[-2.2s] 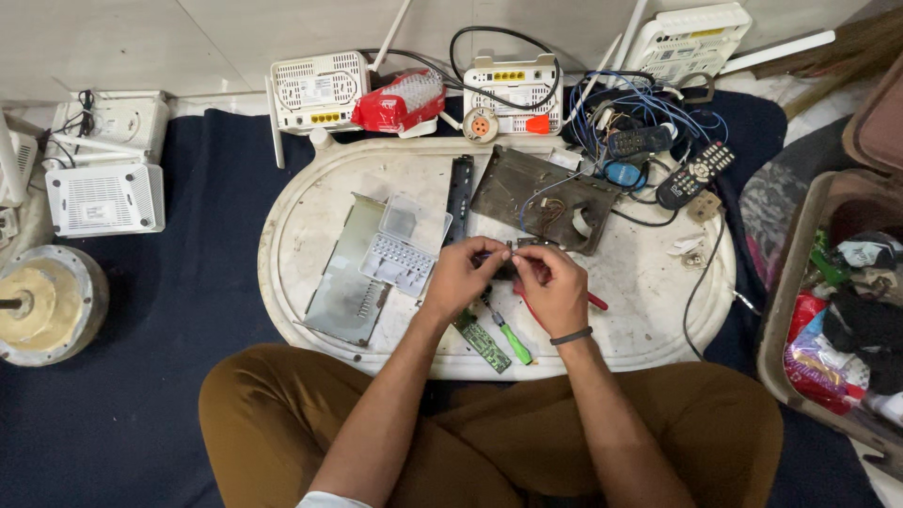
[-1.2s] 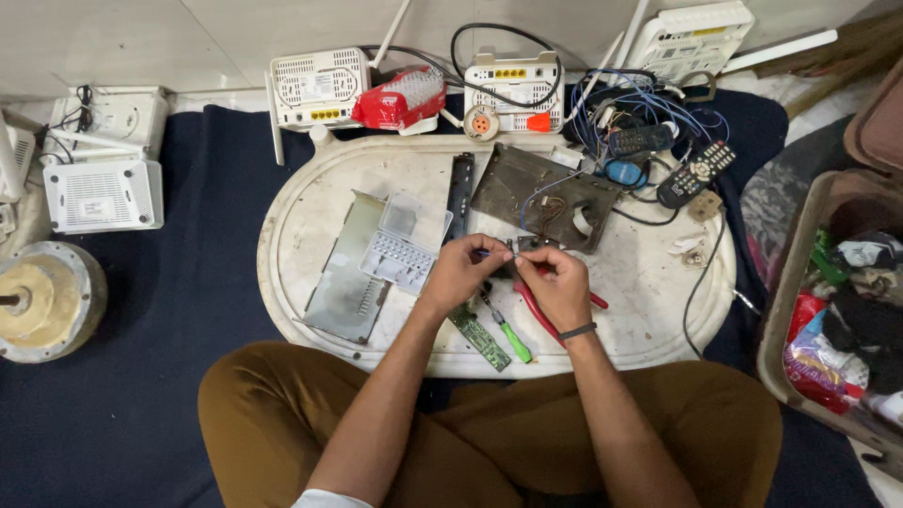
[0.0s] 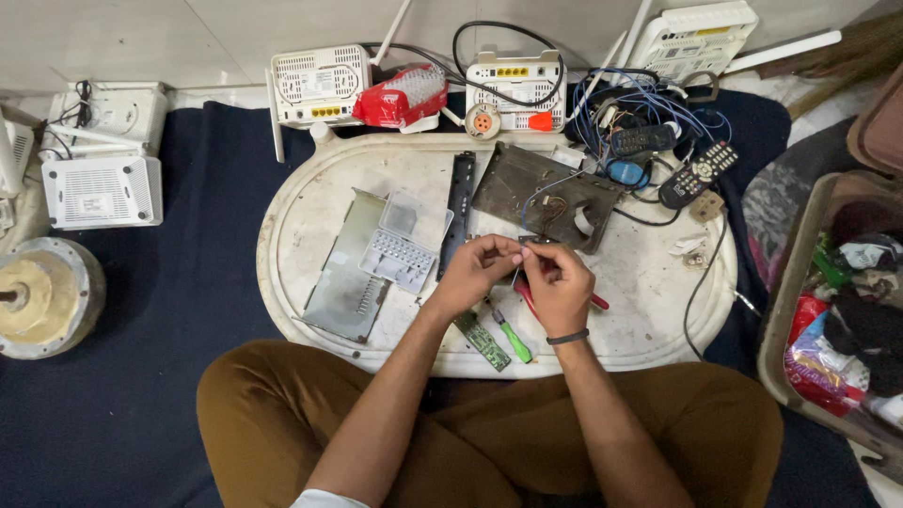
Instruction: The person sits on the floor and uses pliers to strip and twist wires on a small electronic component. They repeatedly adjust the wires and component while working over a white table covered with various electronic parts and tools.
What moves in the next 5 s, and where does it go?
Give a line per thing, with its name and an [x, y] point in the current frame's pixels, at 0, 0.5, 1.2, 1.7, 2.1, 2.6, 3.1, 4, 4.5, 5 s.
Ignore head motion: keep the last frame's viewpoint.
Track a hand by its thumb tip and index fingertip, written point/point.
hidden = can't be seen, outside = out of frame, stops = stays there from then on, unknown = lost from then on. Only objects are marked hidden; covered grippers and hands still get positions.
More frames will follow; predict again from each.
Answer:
left hand: [516, 260]/[521, 252] [514, 258]/[517, 249] [512, 259]/[504, 242] [516, 260]/[506, 241] [505, 254]/[502, 235] [509, 258]/[511, 259] [508, 256]/[507, 253] stops

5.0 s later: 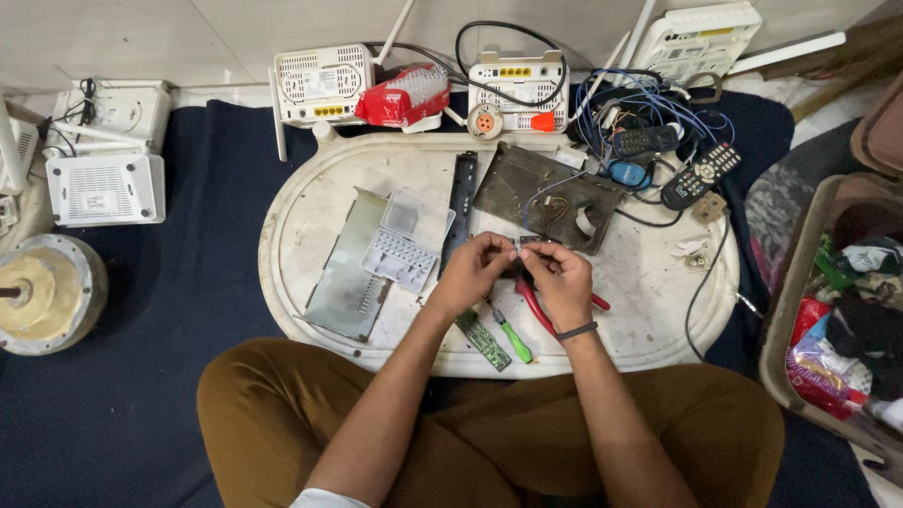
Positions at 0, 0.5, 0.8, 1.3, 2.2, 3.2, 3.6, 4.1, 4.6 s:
small electronic component with wires: [518, 246] [515, 253] [525, 255] [518, 245] [519, 248] [522, 243] [529, 248] [478, 245] [469, 239]
left hand: [512, 256]/[512, 251] [509, 262]/[507, 254] [518, 262]/[523, 257] [511, 249]/[516, 245] [513, 254]/[520, 247] [512, 250]/[516, 243] [514, 255]/[517, 247] [486, 242]/[484, 239] [475, 236]/[474, 233]
right hand: [526, 254]/[525, 249] [519, 262]/[521, 257] [527, 258]/[540, 259] [527, 254]/[530, 243] [525, 253]/[525, 242] [525, 253]/[531, 237] [538, 248]/[532, 247] [508, 288]/[526, 270] [515, 311]/[535, 283]

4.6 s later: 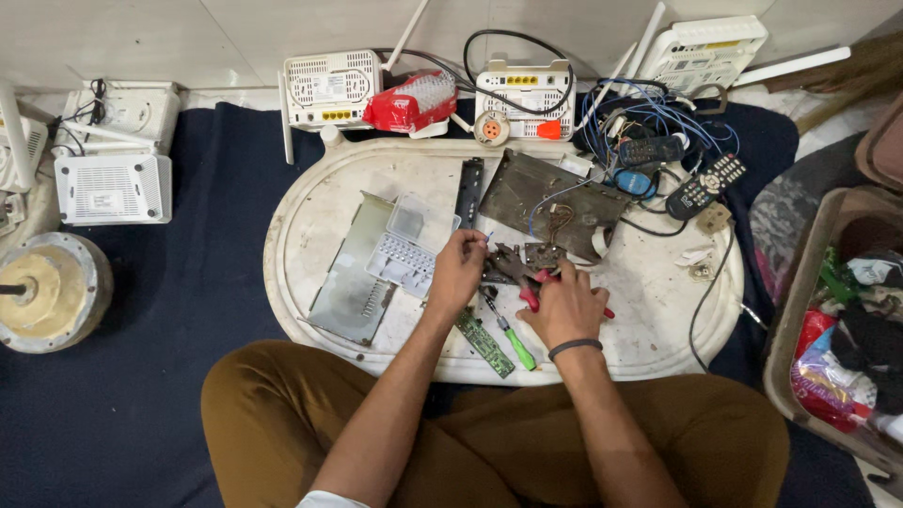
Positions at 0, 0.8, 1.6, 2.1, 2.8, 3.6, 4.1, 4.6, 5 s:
red-handled pliers: [539, 285] [531, 267] [527, 276] stops
small electronic component with wires: [476, 246] [483, 234] [496, 235] [496, 241] [494, 243] [502, 244] [503, 250] [496, 244] [496, 240]
left hand: [481, 242]/[480, 239] [483, 238]/[488, 236] [492, 237]/[498, 232] [491, 242]/[497, 237] [495, 244]/[497, 241] [498, 243]/[505, 238] [504, 250]/[508, 244] [500, 243]/[497, 237] [495, 241]/[495, 238]
right hand: [520, 318]/[541, 290] [533, 285]/[534, 265] [530, 300]/[520, 286] [529, 300]/[520, 290] [524, 291]/[527, 286] [518, 277]/[531, 283] [513, 277]/[529, 290] [518, 279]/[541, 267] [515, 280]/[521, 285]

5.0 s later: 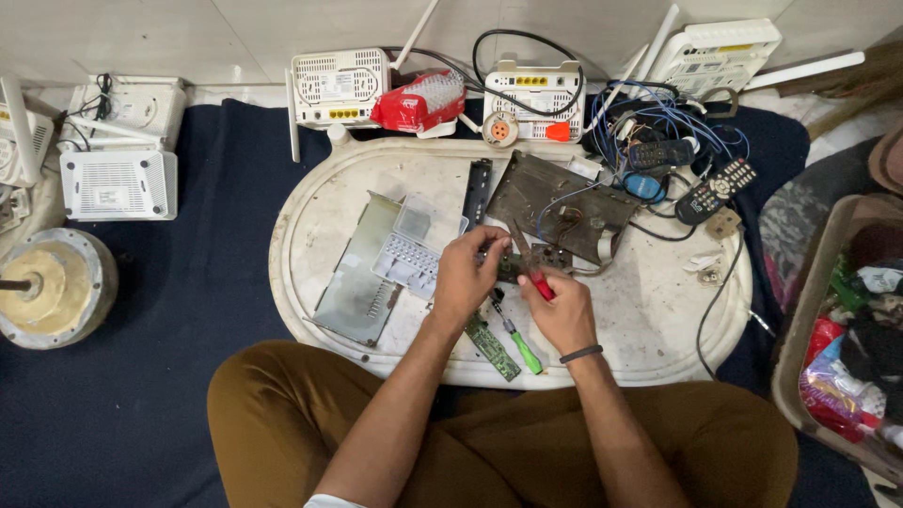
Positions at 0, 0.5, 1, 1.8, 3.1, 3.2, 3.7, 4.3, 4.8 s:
left hand: [503, 241]/[503, 238] [511, 241]/[509, 239] [509, 242]/[509, 239] [513, 244]/[510, 239] [506, 240]/[505, 234] [508, 239]/[509, 232] [517, 246]/[513, 239] [512, 240]/[522, 237] [505, 234]/[514, 244]
right hand: [522, 281]/[528, 286] [526, 278]/[530, 284] [524, 278]/[535, 284] [520, 279]/[539, 286] [517, 288]/[535, 267] [519, 279]/[536, 278] [527, 269]/[542, 282] [525, 275]/[523, 285] [527, 275]/[530, 301]

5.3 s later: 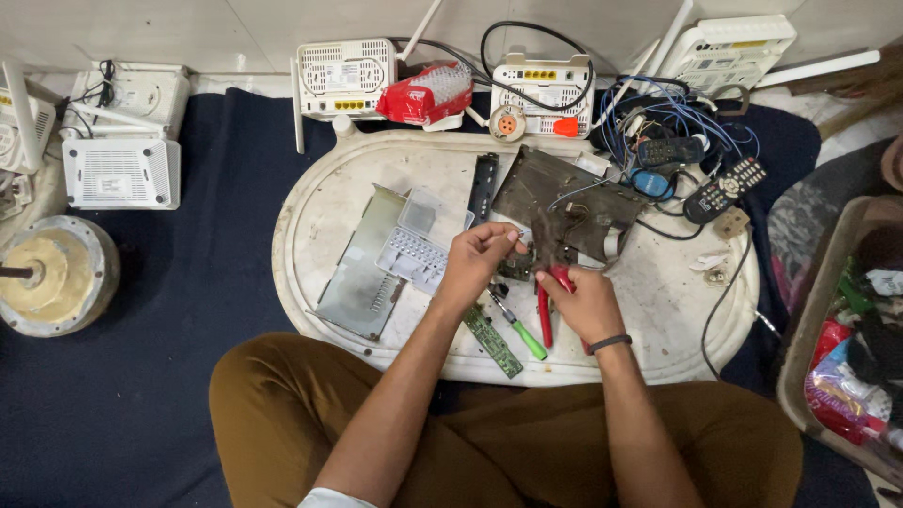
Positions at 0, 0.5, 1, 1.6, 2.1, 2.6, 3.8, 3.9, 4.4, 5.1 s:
small electronic component with wires: [518, 236] [522, 245] [533, 259] [547, 263] [544, 256] [539, 264] [540, 263] [539, 262] [547, 260] [532, 254]
left hand: [514, 235]/[522, 234] [519, 246]/[523, 246] [526, 260]/[531, 260] [540, 268]/[542, 269] [539, 263]/[543, 265] [531, 263]/[533, 259] [535, 266]/[536, 259] [534, 267]/[536, 260] [542, 271]/[545, 257] [520, 252]/[523, 240]
right hand: [540, 277]/[557, 292] [543, 278]/[561, 275] [543, 261]/[545, 254] [552, 265]/[562, 267] [553, 257]/[555, 252] [549, 268]/[540, 268] [544, 266]/[548, 265] [543, 265]/[549, 268] [552, 260]/[560, 261] [545, 263]/[548, 255]

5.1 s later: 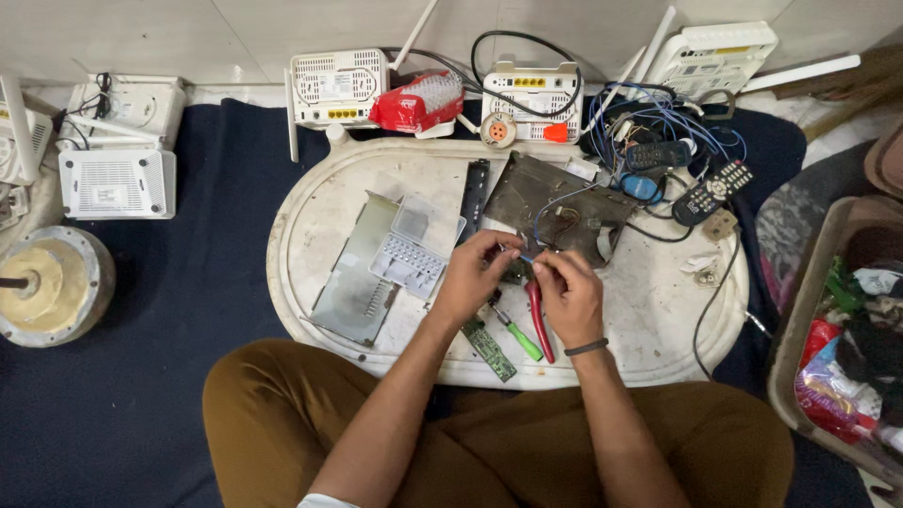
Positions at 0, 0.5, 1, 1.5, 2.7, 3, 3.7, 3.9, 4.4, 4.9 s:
left hand: [513, 256]/[516, 243] [524, 263]/[523, 252] [524, 264]/[523, 257] [526, 266]/[524, 259] [518, 262]/[523, 251] [517, 263]/[519, 258] [523, 274]/[525, 280] [524, 271]/[527, 276] [519, 265]/[524, 265] [523, 273]/[521, 264]
right hand: [538, 266]/[541, 257] [542, 264]/[541, 257] [535, 265]/[538, 258] [534, 267]/[540, 265] [539, 262]/[535, 257] [532, 267]/[535, 264] [530, 271]/[543, 278] [532, 268]/[541, 272] [538, 264]/[539, 259] [545, 277]/[528, 277]

